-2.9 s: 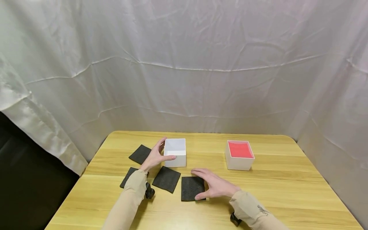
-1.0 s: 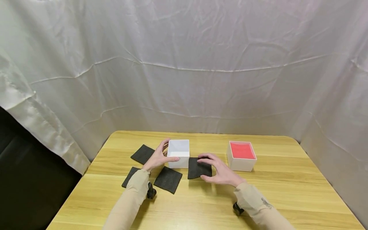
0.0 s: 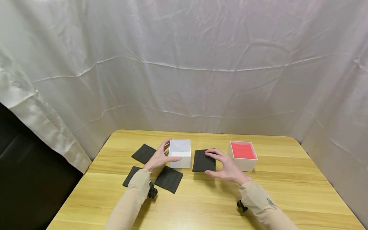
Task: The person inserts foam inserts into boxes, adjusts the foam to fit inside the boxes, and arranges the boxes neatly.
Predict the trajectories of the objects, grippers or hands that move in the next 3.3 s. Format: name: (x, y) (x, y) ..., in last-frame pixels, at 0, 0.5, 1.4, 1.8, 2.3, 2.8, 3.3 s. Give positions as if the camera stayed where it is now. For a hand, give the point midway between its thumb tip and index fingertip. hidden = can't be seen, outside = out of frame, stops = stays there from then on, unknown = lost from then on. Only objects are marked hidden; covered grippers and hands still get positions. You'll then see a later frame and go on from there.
black foam square: (204, 160) (200, 152) (186, 147) (181, 147) stops
right hand: (206, 163) (203, 155) (190, 146) (184, 145) (183, 143) (186, 138) (188, 137)

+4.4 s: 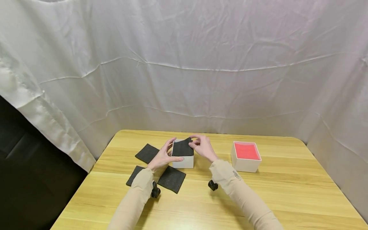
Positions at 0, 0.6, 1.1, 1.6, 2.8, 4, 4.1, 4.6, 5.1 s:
right hand: (190, 140) (191, 139) (191, 139) (190, 141) (191, 148) (191, 151) (189, 150) (189, 144) (189, 147)

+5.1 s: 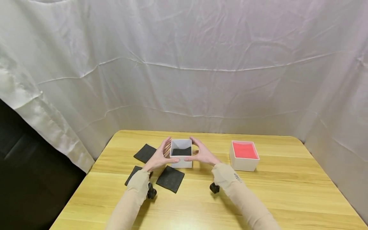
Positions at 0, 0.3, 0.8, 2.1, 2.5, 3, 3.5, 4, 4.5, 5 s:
black foam square: (170, 180) (170, 180) (170, 180) (171, 181) (171, 178) (171, 169) (172, 157) (176, 149) (179, 145) (181, 146)
left hand: (175, 148) (171, 159) (170, 174) (172, 181) (171, 175) (169, 164) (169, 152) (173, 144) (175, 140) (178, 140)

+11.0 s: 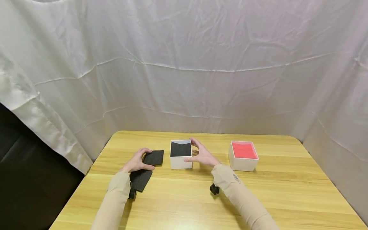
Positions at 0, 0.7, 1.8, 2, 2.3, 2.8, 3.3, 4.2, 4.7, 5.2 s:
black foam square: (153, 158) (153, 160) (156, 150) (158, 149) (162, 148) (174, 147) (180, 148) stops
left hand: (154, 159) (156, 161) (159, 153) (162, 151) (166, 151) (177, 150) (182, 150) (184, 151) (177, 148) (178, 148)

